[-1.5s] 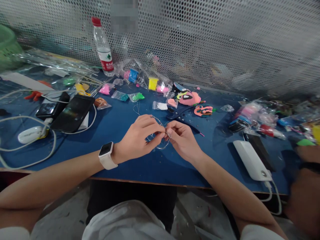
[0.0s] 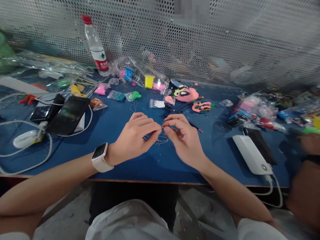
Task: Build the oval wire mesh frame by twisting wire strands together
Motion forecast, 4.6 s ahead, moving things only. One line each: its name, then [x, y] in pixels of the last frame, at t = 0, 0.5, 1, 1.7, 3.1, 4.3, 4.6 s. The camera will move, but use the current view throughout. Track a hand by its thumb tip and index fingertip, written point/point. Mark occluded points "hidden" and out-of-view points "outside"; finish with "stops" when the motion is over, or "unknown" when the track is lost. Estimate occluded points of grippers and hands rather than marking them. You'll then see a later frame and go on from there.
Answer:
left hand: [160, 129]/[158, 135] [161, 130]/[159, 137] [161, 131]/[159, 137] [158, 129]/[155, 137] [145, 112]/[145, 117] [147, 113]/[149, 117] [148, 114]/[151, 119]
right hand: [163, 127]/[161, 129] [165, 127]/[163, 132] [167, 131]/[161, 132] [164, 127]/[165, 135] [152, 109]/[151, 111] [153, 113]/[153, 114] [155, 115]/[155, 115]

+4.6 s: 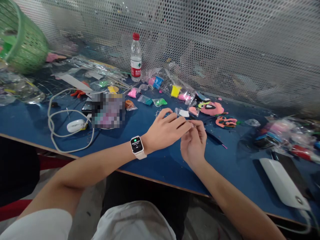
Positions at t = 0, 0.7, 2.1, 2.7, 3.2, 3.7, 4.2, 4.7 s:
oval wire mesh frame: hidden hidden hidden hidden [186, 135] [189, 137] [191, 140] [194, 139]
left hand: [185, 123]/[185, 127] [188, 125]/[188, 129] [190, 128]/[189, 132] [190, 128]/[187, 133] [188, 125]/[188, 129] [184, 130]/[194, 118] [185, 132]/[192, 124] [188, 133]/[193, 127]
right hand: [189, 124]/[188, 125] [191, 125]/[190, 127] [194, 125]/[193, 127] [194, 124]/[192, 128] [193, 122]/[190, 122] [198, 118]/[195, 120] [195, 119]/[192, 122] [197, 118]/[195, 121]

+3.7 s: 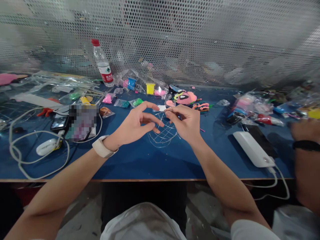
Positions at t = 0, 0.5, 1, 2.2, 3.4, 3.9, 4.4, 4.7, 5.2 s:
oval wire mesh frame: [162, 130] [166, 132] [170, 130] [164, 130] [164, 127] [170, 116] [164, 118] [164, 116] [165, 115]
left hand: [155, 124]/[160, 112] [157, 126]/[161, 117] [160, 127]/[163, 120] [156, 126]/[155, 130] [154, 124]/[154, 125] [157, 116]/[153, 118] [155, 126]/[156, 123] [154, 121]/[150, 117] [156, 117]/[155, 121]
right hand: [166, 111]/[164, 113] [164, 113]/[164, 116] [167, 111]/[168, 113] [162, 126]/[161, 132] [163, 124]/[162, 128] [157, 124]/[156, 126] [157, 126]/[156, 120] [157, 121]/[156, 121] [155, 122]/[157, 124]

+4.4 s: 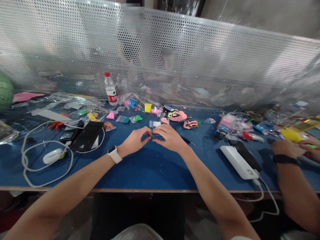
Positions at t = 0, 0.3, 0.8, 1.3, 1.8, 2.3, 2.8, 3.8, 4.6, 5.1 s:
oval wire mesh frame: [158, 132] [158, 131] [159, 129] [156, 128] [156, 126] [156, 125] [155, 126] [152, 130] [154, 136] [153, 134]
left hand: [151, 139]/[151, 136] [150, 134]/[147, 131] [151, 131]/[151, 135] [149, 131]/[149, 134] [149, 133]/[149, 136] [149, 131]/[149, 135] [148, 131]/[149, 133] [148, 135]/[148, 135] [152, 143]/[151, 143] [152, 141]/[153, 140]
right hand: [152, 139]/[152, 133] [152, 134]/[152, 134] [151, 135]/[152, 137] [150, 135]/[148, 134] [151, 134]/[149, 134] [151, 132]/[151, 133] [150, 132]/[150, 133] [151, 135]/[151, 136] [154, 139]/[153, 139] [153, 135]/[153, 135]

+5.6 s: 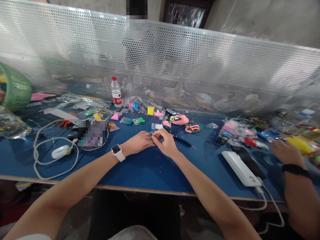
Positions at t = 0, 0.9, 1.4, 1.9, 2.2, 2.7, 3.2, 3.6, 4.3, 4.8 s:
oval wire mesh frame: [154, 137] [155, 138] [153, 139] [152, 140] [151, 132] [151, 132] [151, 133] [152, 132] [153, 129] [154, 129]
left hand: [154, 145]/[154, 146] [150, 143]/[157, 142] [144, 133]/[148, 132] [144, 135]/[146, 133] [142, 129]/[143, 126] [140, 129]/[141, 123] [144, 127]/[143, 125] [146, 127]/[144, 129] [145, 125]/[143, 130] [145, 132]/[147, 128]
right hand: [153, 137]/[153, 137] [159, 131]/[159, 131] [157, 132]/[157, 131] [154, 135]/[155, 129] [158, 129]/[159, 125] [161, 127]/[159, 126] [159, 130]/[159, 126] [158, 130]/[160, 127] [161, 128]/[161, 127] [163, 126]/[164, 126]

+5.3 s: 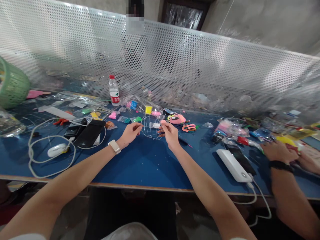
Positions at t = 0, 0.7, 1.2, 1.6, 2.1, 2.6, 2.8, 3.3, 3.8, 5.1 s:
oval wire mesh frame: [152, 127] [151, 125] [150, 125] [152, 128] [151, 127] [151, 128] [150, 128] [149, 128] [147, 128] [148, 132]
left hand: [144, 128]/[143, 127] [141, 126]/[141, 126] [140, 124]/[139, 126] [139, 125]/[139, 125] [141, 127]/[144, 129] [145, 129]/[144, 130] [145, 127]/[144, 129] [144, 124]/[142, 128] [137, 121]/[138, 127] [141, 121]/[140, 123]
right hand: [161, 124]/[161, 125] [160, 124]/[160, 127] [159, 125]/[160, 127] [158, 126]/[159, 128] [158, 126]/[159, 128] [159, 125]/[161, 129] [158, 125]/[158, 127] [156, 127]/[156, 128] [154, 129]/[154, 129] [154, 130]/[154, 130]

